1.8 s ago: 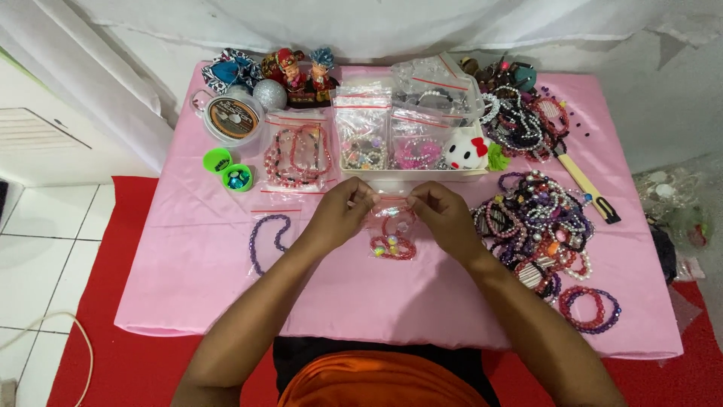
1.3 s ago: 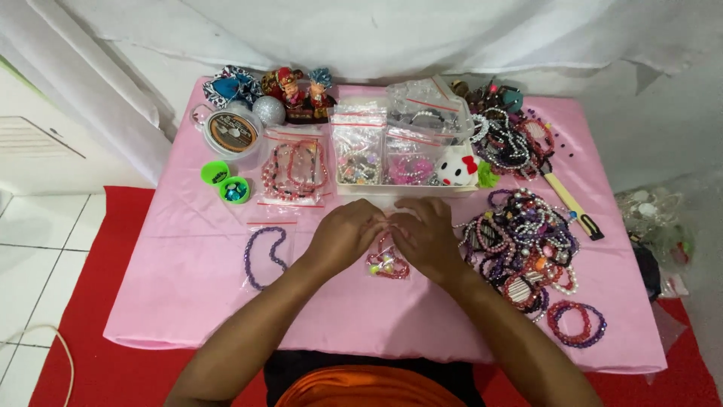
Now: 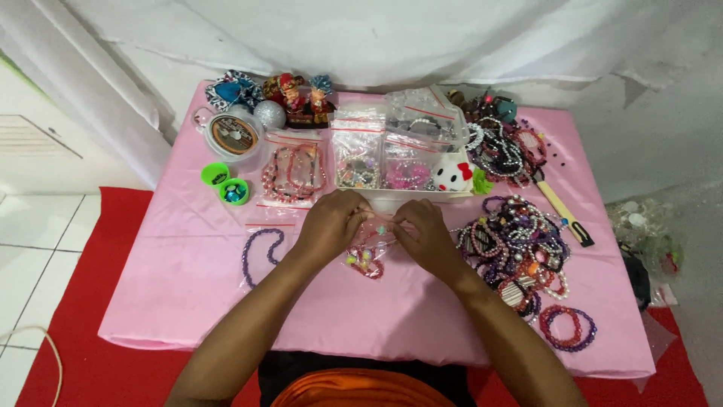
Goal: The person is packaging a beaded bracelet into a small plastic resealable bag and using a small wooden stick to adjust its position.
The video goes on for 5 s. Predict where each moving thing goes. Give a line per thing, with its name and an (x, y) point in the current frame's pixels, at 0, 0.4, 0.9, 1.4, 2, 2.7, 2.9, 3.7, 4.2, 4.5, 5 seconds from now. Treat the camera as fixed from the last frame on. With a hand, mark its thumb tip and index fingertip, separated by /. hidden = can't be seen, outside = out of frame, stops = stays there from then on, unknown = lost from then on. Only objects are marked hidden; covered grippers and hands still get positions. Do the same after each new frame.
zip bag with red beaded bracelet: (371, 245) (363, 240) (371, 238) (379, 208) (365, 209) (371, 215) (375, 225) (293, 159) (295, 166) stops
left hand: (371, 217)/(367, 212) (363, 208)/(360, 205) (364, 205)/(365, 205) (362, 203)/(355, 186) (362, 201)/(363, 186) (361, 204)/(361, 190) (366, 213)/(366, 209) (290, 155)/(270, 120) (293, 164)/(278, 145) (287, 169)/(276, 147) (282, 169)/(271, 147)
right hand: (390, 226)/(393, 225) (394, 222)/(400, 227) (402, 220)/(418, 233) (394, 230)/(389, 228) (389, 230)/(392, 234) (388, 231)/(383, 232) (391, 225)/(390, 232) (406, 210)/(396, 216) (400, 214)/(391, 221) (358, 247)/(355, 241) (303, 220)/(305, 194)

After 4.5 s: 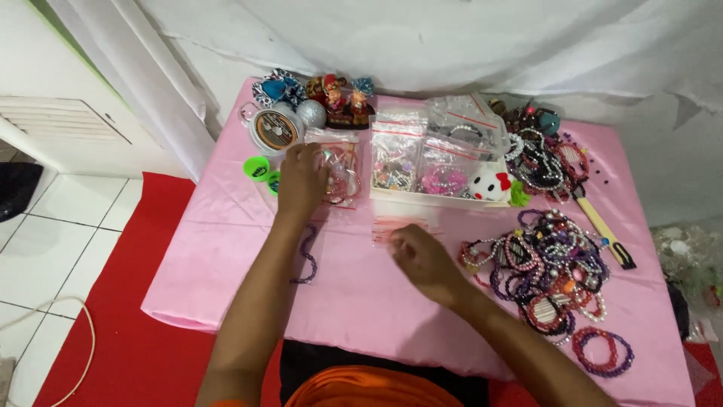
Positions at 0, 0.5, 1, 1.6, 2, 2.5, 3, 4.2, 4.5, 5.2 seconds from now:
empty clear zip bag: (399, 220) (399, 220) (399, 220) (399, 220) (399, 220) (402, 217) (430, 215) (436, 240) (431, 241) (430, 246)
left hand: (326, 168)/(317, 146) (321, 167)/(312, 145) (321, 164)/(318, 147) (330, 165)/(319, 138) (375, 179)/(381, 165) (386, 207)/(395, 198) (404, 220)/(408, 211) (431, 250)/(428, 232) (430, 236)/(417, 239) (429, 250)/(419, 233)
right hand: (392, 249)/(388, 244) (338, 218)/(342, 193) (333, 212)/(335, 185) (520, 214)/(503, 202) (417, 234)/(415, 224) (422, 211)/(418, 215) (468, 212)/(467, 204) (436, 241)/(436, 245) (435, 243)/(439, 246) (454, 228)/(437, 239)

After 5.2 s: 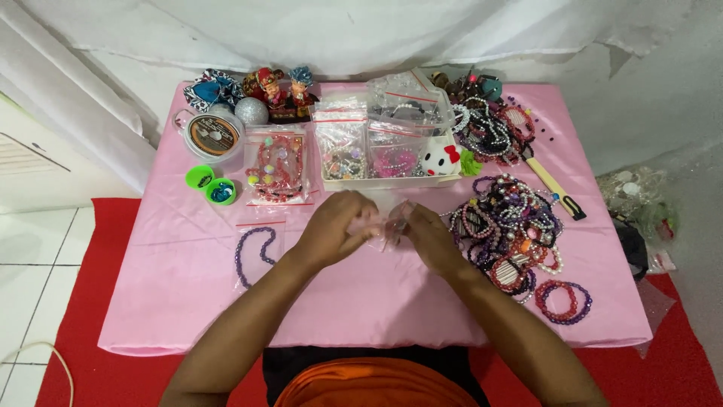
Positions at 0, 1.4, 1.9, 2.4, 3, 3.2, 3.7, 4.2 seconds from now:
empty clear zip bag: (382, 228) (373, 216) (364, 227) (379, 210) (376, 240) (378, 242) (381, 258) (381, 258)
bunch of beaded bracelets: (508, 230) (508, 230) (508, 230) (508, 230) (508, 230) (508, 230) (503, 230) (551, 208)
left hand: (381, 232)/(371, 216) (365, 213)/(369, 213) (368, 216)/(365, 215) (362, 229)/(358, 229) (366, 243)/(377, 236) (367, 255)/(367, 238) (373, 237)/(371, 211) (349, 192)/(353, 197)
right hand: (405, 205)/(390, 219) (407, 214)/(415, 201) (398, 215)/(392, 206) (421, 198)/(412, 204) (396, 223)/(400, 226) (472, 194)/(466, 186) (493, 257)/(507, 209) (556, 213)/(563, 178)

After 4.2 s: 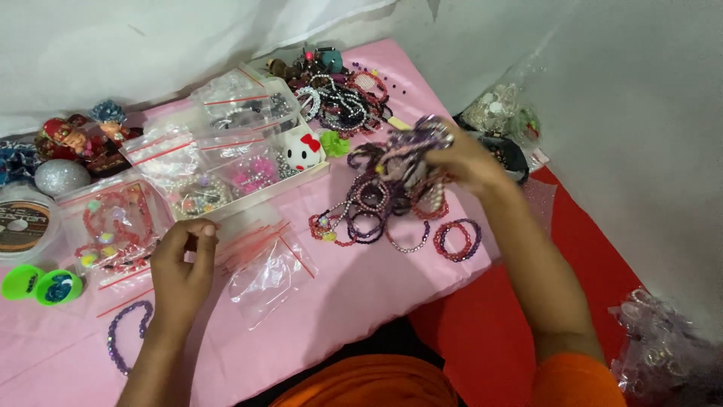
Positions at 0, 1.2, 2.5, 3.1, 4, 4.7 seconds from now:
bunch of beaded bracelets: (407, 164) (399, 188) (384, 193) stops
pale pink beaded bracelet: hidden hidden hidden (379, 200) (243, 233) (197, 247)
left hand: (206, 226)/(215, 228) (229, 233)/(231, 233) (233, 237)/(232, 237) (237, 239)/(235, 237) (211, 249)/(230, 246) (176, 263)/(165, 206)
right hand: (415, 167)/(411, 130) (414, 167)/(403, 148) (424, 156)/(412, 136) (390, 201)/(399, 203) (268, 194)/(255, 194) (229, 253)/(221, 197)

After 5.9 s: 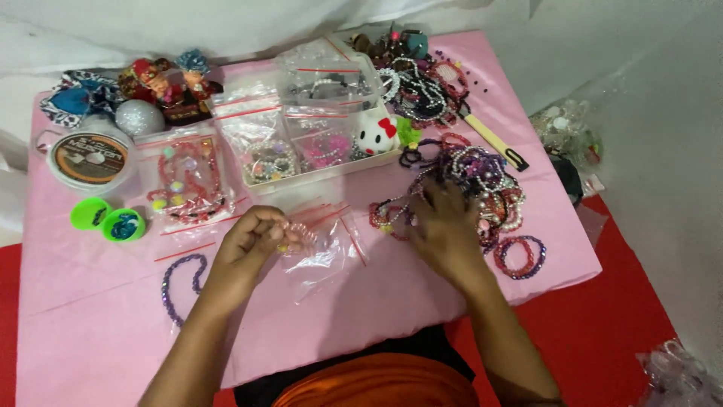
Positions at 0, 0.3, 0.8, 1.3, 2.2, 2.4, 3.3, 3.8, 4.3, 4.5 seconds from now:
pale pink beaded bracelet: (295, 237) (303, 248) (315, 248) (305, 254) (297, 242) (301, 240) (306, 238) (311, 243) (312, 243) (302, 237)
cream and black utility knife: (493, 140) (493, 140) (486, 130) (364, 184) (327, 215) (332, 207) (334, 211) (331, 218) (334, 213) (341, 201)
left hand: (281, 231)/(289, 223) (297, 245)/(305, 238) (304, 247)/(312, 246) (292, 239)/(303, 232) (284, 224)/(294, 216) (294, 230)/(302, 219) (302, 233)/(302, 222) (302, 230)/(310, 227) (308, 234)/(312, 227) (303, 230)/(307, 222)
right hand: (410, 229)/(410, 202) (453, 179)/(452, 165) (493, 143)/(497, 150) (374, 184)/(356, 184) (329, 220)/(329, 233) (331, 222)/(323, 217) (326, 232)/(322, 226) (325, 236)/(319, 230) (331, 225)/(323, 226) (346, 204)/(326, 207)

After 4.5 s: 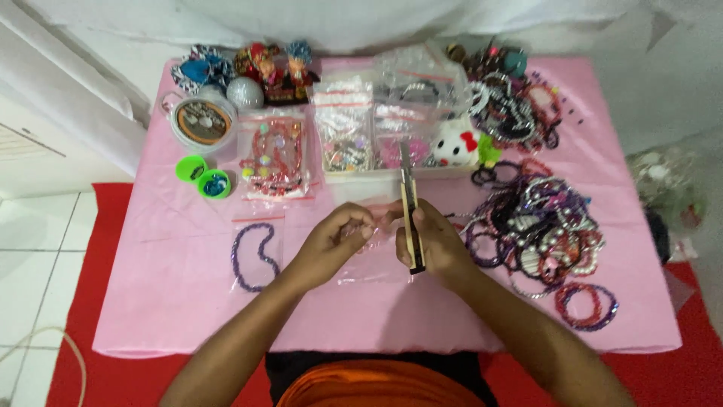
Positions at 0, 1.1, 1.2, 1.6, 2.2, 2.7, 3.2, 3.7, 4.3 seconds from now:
pale pink beaded bracelet: (367, 235) (395, 281) (397, 277) (396, 286) (341, 264) (332, 273) (330, 280) (334, 291) (333, 295)
cream and black utility knife: (410, 209) (591, 252) (597, 256) (577, 288) (477, 272) (444, 297) (428, 308) (434, 312) (435, 318)
left hand: (370, 228)/(374, 222) (415, 287)/(419, 252) (419, 293)/(420, 256) (418, 284)/(434, 271) (376, 265)/(382, 273) (368, 275)/(371, 271) (378, 279)/(375, 273) (379, 295)/(376, 282) (381, 298)/(378, 290)
right hand: (415, 213)/(394, 212) (454, 269)/(444, 269) (458, 264)/(447, 263) (447, 273)/(435, 274) (472, 286)/(458, 291) (442, 318)/(411, 266) (425, 324)/(402, 263) (437, 336)/(407, 265) (437, 340)/(403, 272)

